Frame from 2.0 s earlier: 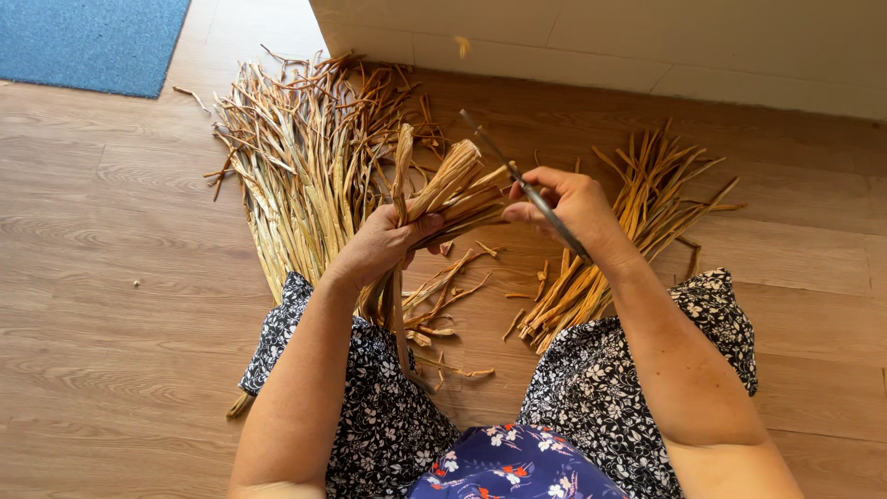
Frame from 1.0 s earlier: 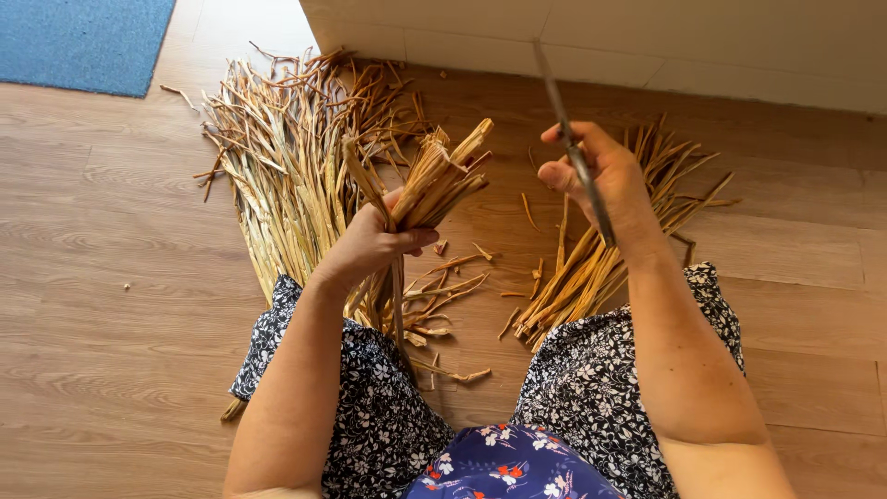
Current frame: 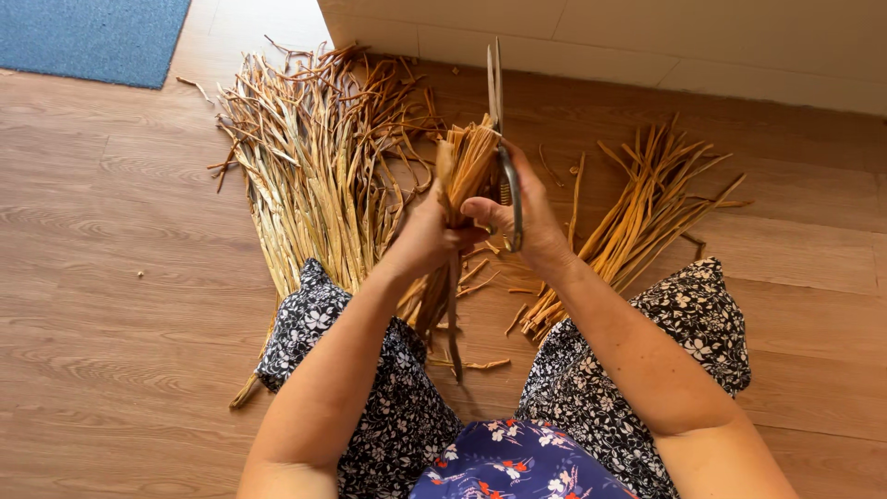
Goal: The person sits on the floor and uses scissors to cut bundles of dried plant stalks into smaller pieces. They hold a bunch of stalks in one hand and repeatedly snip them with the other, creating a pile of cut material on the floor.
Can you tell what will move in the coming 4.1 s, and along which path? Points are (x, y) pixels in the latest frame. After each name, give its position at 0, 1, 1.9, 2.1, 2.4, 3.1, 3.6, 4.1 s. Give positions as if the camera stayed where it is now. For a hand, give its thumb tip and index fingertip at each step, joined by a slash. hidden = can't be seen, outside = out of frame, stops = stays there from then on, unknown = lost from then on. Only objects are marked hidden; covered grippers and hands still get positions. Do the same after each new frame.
large metal scissors: (502, 150) (582, 141) (449, 181) (399, 191) (358, 173) (406, 114) (437, 161) (441, 167)
bundle of dried stalks: (450, 215) (469, 187) (251, 233) (233, 232) (157, 222) (358, 233) (415, 223) (432, 213)
left hand: (481, 233)/(474, 191) (420, 151)/(454, 140) (231, 168)/(261, 160) (216, 186)/(244, 173) (150, 224)/(167, 203) (346, 181)/(358, 180) (413, 167)/(431, 167) (427, 172)/(443, 167)
right hand: (467, 209)/(479, 144) (507, 201)/(537, 135) (438, 205)/(442, 182) (388, 210)/(393, 187) (356, 202)/(360, 173) (406, 148)/(399, 103) (430, 208)/(430, 148) (439, 214)/(444, 164)

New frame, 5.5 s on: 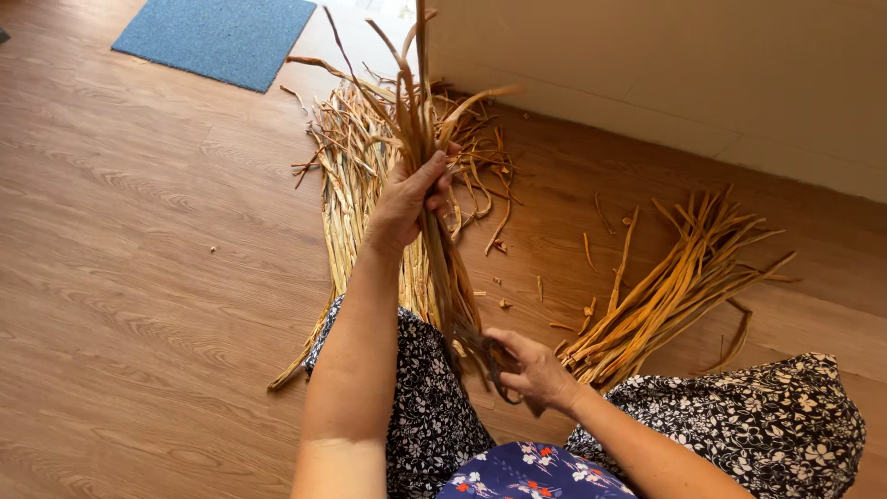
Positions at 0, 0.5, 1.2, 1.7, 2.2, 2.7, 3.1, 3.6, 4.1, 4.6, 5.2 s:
large metal scissors: (485, 351) (614, 265) (576, 263) (574, 260) (627, 236) (639, 238) (659, 231) (602, 257) (602, 261) (589, 263) (595, 277)
bundle of dried stalks: (427, 201) (428, 191) (486, 225) (492, 229) (490, 224) (481, 230) (482, 222) (479, 226) (479, 218) (487, 227) (470, 215)
left hand: (439, 155)/(452, 149) (455, 174)/(467, 173) (509, 230)/(507, 233) (511, 238)/(496, 242) (506, 236)/(491, 241) (497, 245)/(481, 249) (494, 236)/(496, 230) (499, 237)/(489, 245) (495, 218)/(477, 248) (499, 222)/(479, 256) (486, 207)/(479, 240)
right hand: (500, 372)/(484, 333) (597, 289)/(605, 250) (566, 301)/(575, 254) (562, 294)/(573, 252) (617, 263)/(617, 233) (633, 258)/(621, 239) (645, 261)/(632, 233) (593, 283)/(586, 252) (599, 287)/(588, 256) (574, 292)/(581, 253) (582, 303)/(576, 255)

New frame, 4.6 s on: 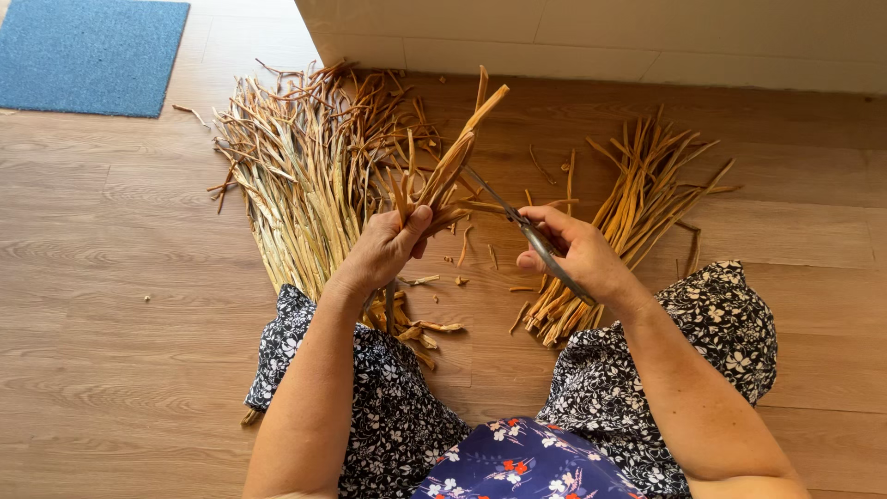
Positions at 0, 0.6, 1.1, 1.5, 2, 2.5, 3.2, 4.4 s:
large metal scissors: (527, 227) (534, 242) (506, 238) (508, 232) (494, 237) (517, 221) (528, 217) (540, 207)
bundle of dried stalks: (416, 215) (395, 206) (387, 206) (391, 201) (402, 205) (399, 205) (421, 223) (355, 209)
left hand: (424, 209)/(418, 246) (409, 195)/(412, 230) (416, 200)/(418, 195) (419, 202)/(415, 200) (435, 217)/(417, 223) (427, 204)/(420, 192) (446, 229)/(451, 198) (353, 187)/(370, 204)
right hand: (517, 262)/(519, 218) (525, 272)/(512, 223) (502, 274)/(499, 230) (506, 272)/(508, 230) (497, 278)/(500, 227) (514, 260)/(513, 212) (527, 257)/(520, 209) (550, 222)/(522, 216)

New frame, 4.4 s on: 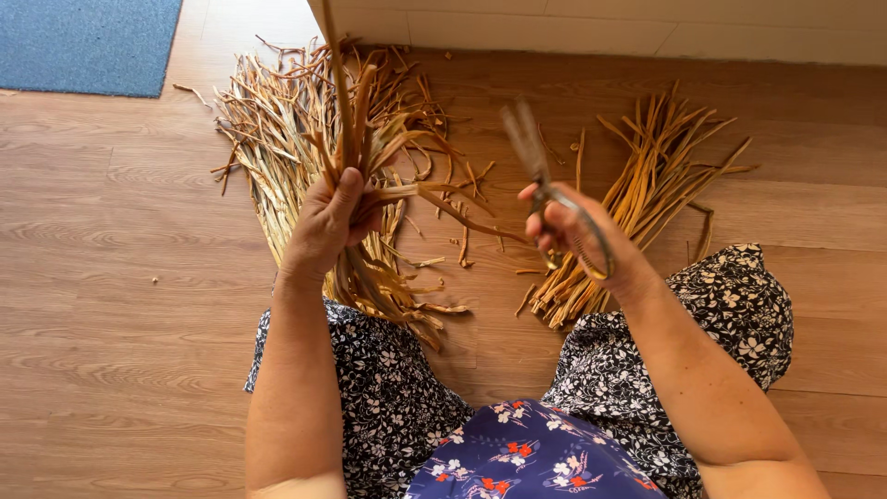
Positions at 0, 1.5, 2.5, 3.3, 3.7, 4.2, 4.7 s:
large metal scissors: (545, 191) (564, 171) (513, 204) (485, 213) (457, 273) (488, 195) (457, 259)
bundle of dried stalks: (353, 194) (330, 185) (351, 195) (384, 233) (361, 219) (393, 230) (383, 221)
left hand: (350, 172)/(369, 188) (326, 158)/(358, 149) (359, 180)/(382, 180) (350, 209)/(415, 232) (328, 193)/(396, 215) (367, 194)/(434, 229) (351, 193)/(417, 224)
right hand: (554, 208)/(526, 200) (565, 203)/(536, 183) (518, 212)/(495, 213) (496, 228)/(460, 226) (468, 283)/(439, 279) (493, 216)/(470, 205) (465, 265)/(436, 262)

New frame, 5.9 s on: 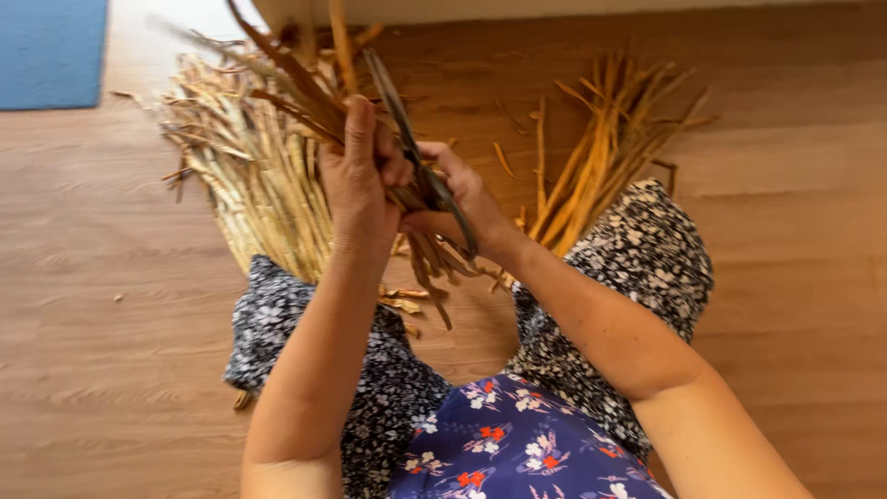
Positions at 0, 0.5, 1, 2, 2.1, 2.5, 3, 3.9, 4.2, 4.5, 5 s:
large metal scissors: (414, 155) (649, 81) (857, 78) (643, 69) (618, 74) (556, 84) (543, 78) (545, 84) (493, 108) (410, 157) (511, 77)
bundle of dried stalks: (371, 155) (630, 146) (632, 140) (536, 185) stops
bundle of dried stalks: hidden hidden hidden hidden hidden (314, 241) (316, 237) (145, 183) (271, 165) (366, 182) (440, 163)
left hand: (355, 104)/(372, 117) (576, 216)/(574, 170) (569, 223)/(559, 226) (351, 246)/(321, 237) (336, 258)/(299, 254) (356, 267)/(313, 277) (340, 249)/(328, 267) (125, 172)/(130, 122) (273, 149)/(289, 139) (381, 161)/(400, 157) (420, 167)/(444, 188)
right hand: (400, 224)/(407, 152) (580, 102)/(614, 44) (817, 77)/(867, 52) (619, 99)/(635, 65) (594, 106)/(608, 68) (540, 114)/(549, 79) (528, 106)/(536, 70) (527, 114)/(536, 76) (477, 158)/(484, 103) (412, 221)/(409, 147) (481, 138)/(473, 102)

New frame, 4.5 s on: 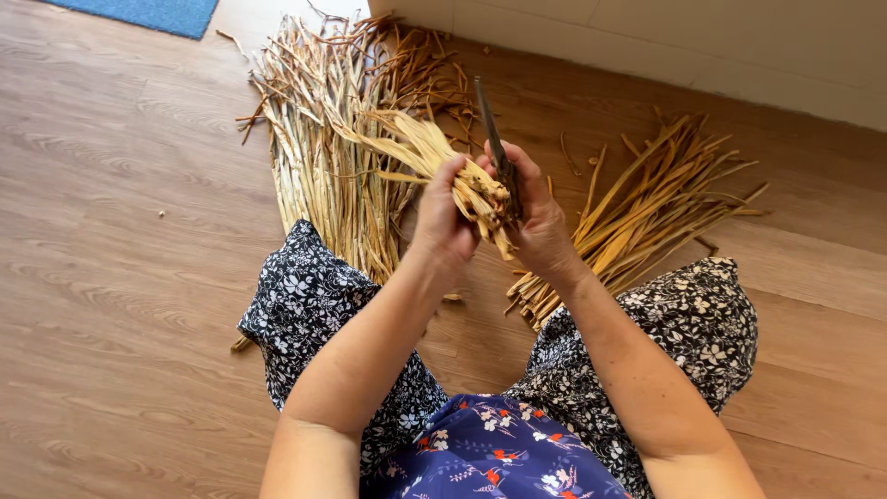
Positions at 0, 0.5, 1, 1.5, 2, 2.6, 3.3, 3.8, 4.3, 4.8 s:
large metal scissors: (499, 155) (613, 112) (631, 120) (626, 155) (590, 182) (568, 159) (640, 138) (589, 145) (595, 147) (645, 133)
bundle of dried stalks: (441, 169) (516, 171) (492, 204) (490, 210) (480, 222) (499, 203) (488, 207) (498, 208) (492, 201) (511, 218)
left hand: (458, 155)/(476, 156) (500, 168)/(509, 196) (515, 224)/(515, 213) (508, 244)/(503, 228) (497, 251)/(502, 237) (519, 218)/(523, 215) (508, 211)/(514, 214) (517, 213)/(527, 219) (508, 204)/(520, 204) (525, 232)/(536, 238)
right hand: (479, 214)/(502, 146) (569, 157)/(568, 125) (611, 151)/(616, 110) (600, 208)/(611, 152) (591, 213)/(588, 169) (523, 193)/(544, 160) (582, 162)/(609, 136) (537, 180)/(567, 145) (550, 184)/(576, 147) (584, 166)/(619, 132)

